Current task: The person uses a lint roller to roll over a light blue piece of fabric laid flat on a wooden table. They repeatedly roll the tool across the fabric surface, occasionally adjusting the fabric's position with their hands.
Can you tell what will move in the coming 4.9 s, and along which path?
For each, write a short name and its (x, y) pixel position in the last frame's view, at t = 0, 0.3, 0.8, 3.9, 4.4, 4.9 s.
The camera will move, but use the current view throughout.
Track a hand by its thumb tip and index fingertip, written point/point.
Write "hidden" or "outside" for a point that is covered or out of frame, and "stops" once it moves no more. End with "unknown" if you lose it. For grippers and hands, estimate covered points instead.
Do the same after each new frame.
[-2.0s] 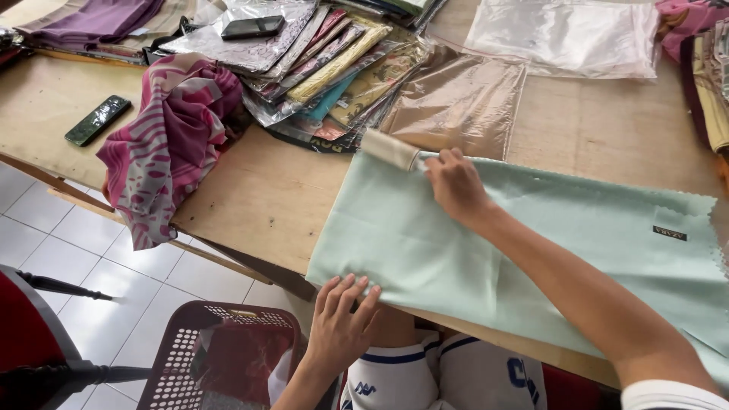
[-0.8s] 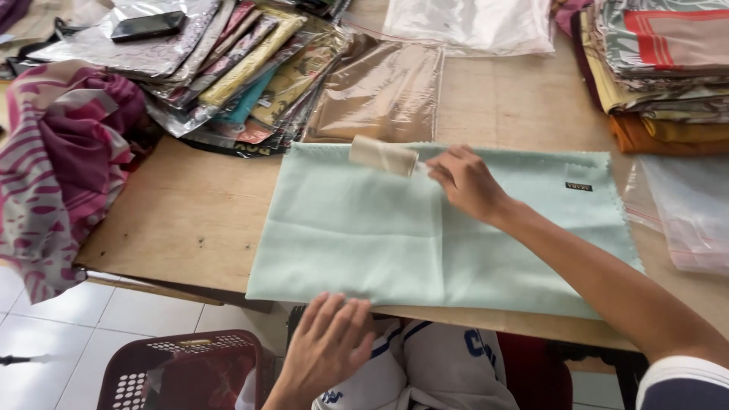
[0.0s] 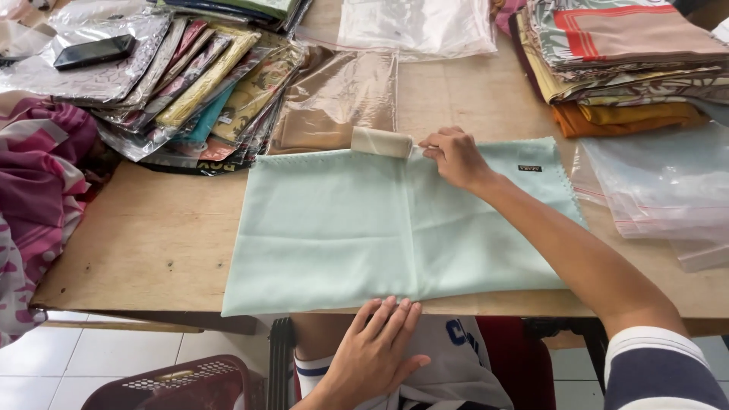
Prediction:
lint roller: (394, 145) (434, 238) (440, 158) (654, 160) stops
left hand: (430, 357)/(417, 306) (452, 365)/(445, 313) (463, 358)/(465, 309) unknown
right hand: (428, 150)/(421, 144) (478, 236)/(462, 225) (486, 164)/(472, 166) unknown

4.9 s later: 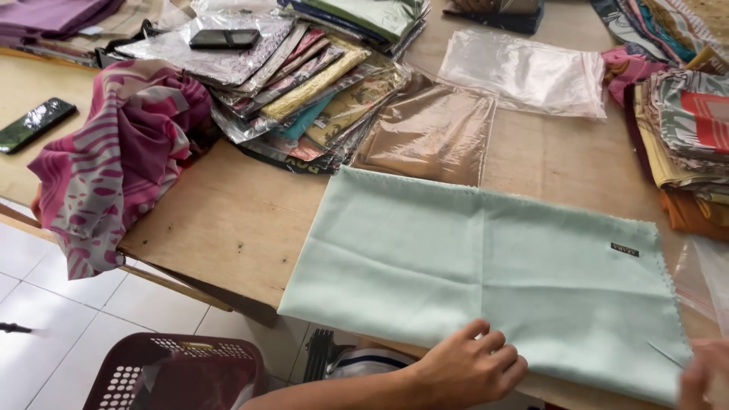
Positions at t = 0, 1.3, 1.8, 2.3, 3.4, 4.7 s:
light blue fabric: (481, 279) (478, 278) (477, 292) (490, 371) (463, 288) (461, 288)
left hand: (500, 347)/(499, 366) (332, 304)/(359, 291) (266, 283)/(282, 281) (240, 195)/(236, 209) (342, 181)/(335, 176) (341, 179)/(333, 176)
right hand: (681, 367)/(682, 342) (690, 409)/(676, 388) outside outside (646, 247)/(650, 248) (669, 247)/(674, 242)

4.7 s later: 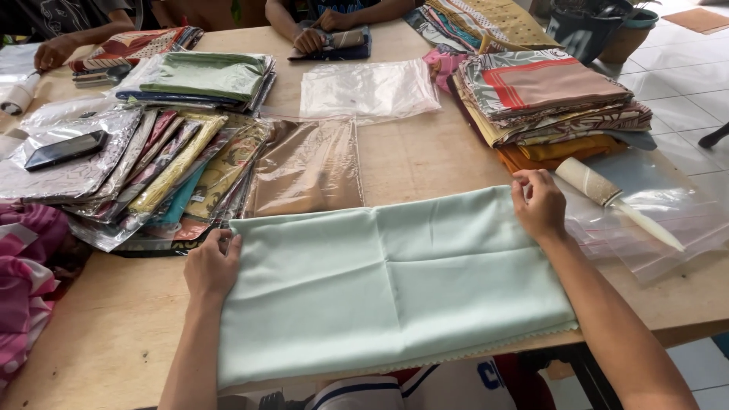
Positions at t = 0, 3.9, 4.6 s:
right hand: (515, 182)/(516, 177) outside/(527, 404) (611, 205)/(621, 211)

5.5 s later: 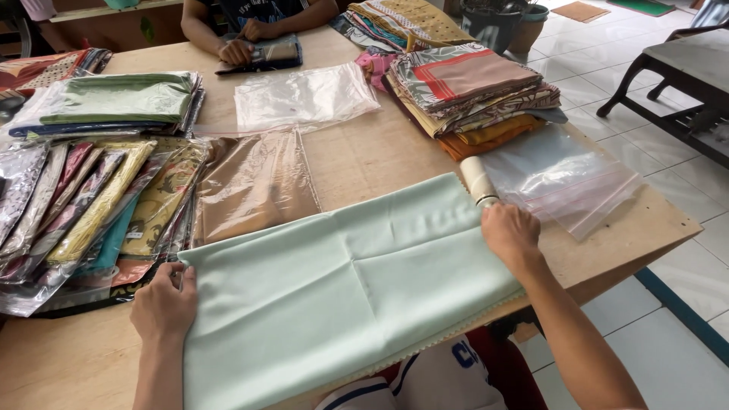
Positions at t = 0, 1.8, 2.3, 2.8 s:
lint roller: (483, 191) (518, 240) stops
right hand: (488, 208)/(496, 222) (521, 264)/(529, 289) (518, 262)/(525, 285) (527, 266)/(526, 266)

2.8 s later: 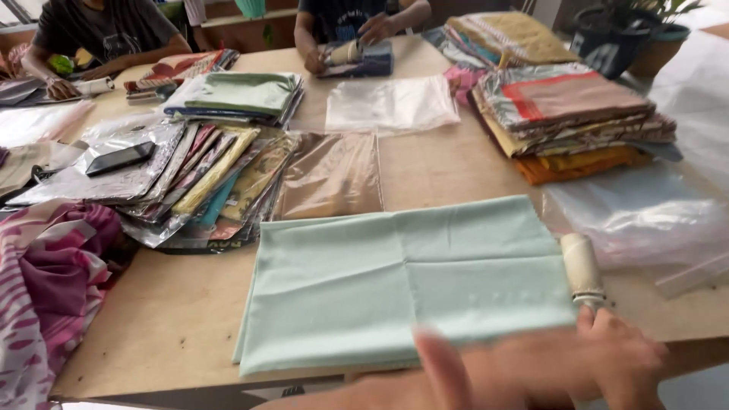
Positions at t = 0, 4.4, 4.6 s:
lint roller: (585, 281) (535, 299) (533, 298)
left hand: (381, 365)/(538, 358) (312, 398)/outside (296, 370)/(366, 378)
right hand: (590, 315)/(590, 316) (544, 332)/(558, 362) (543, 333)/(558, 364)

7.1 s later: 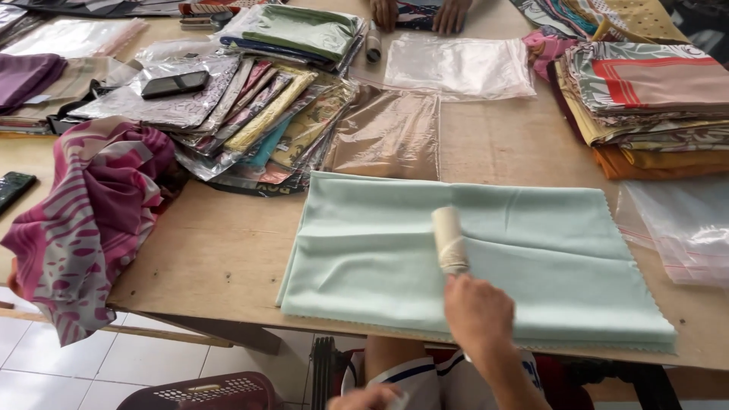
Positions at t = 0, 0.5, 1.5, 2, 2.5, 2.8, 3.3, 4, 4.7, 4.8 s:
lint roller: (452, 251) (351, 247) (387, 208) (340, 201) (352, 169) (368, 198) (398, 173) (420, 182) (465, 180) (472, 176)
left hand: (410, 396)/(411, 400) (300, 262)/(284, 239) (306, 265)/(292, 246) (306, 264)/(292, 244) (308, 268)/(280, 238) (308, 263)/(283, 237) (308, 267)/(281, 239) (461, 335)/(464, 288) (462, 349)/(466, 299) (463, 354)/(466, 301)
right hand: (450, 277)/(460, 302) (365, 282)/(368, 299) (390, 239)/(394, 249) (357, 217)/(369, 226) (370, 179)/(379, 177) (393, 201)/(398, 196) (418, 184)/(422, 178) (440, 193)/(441, 181) (486, 194)/(488, 183) (492, 189)/(493, 178)

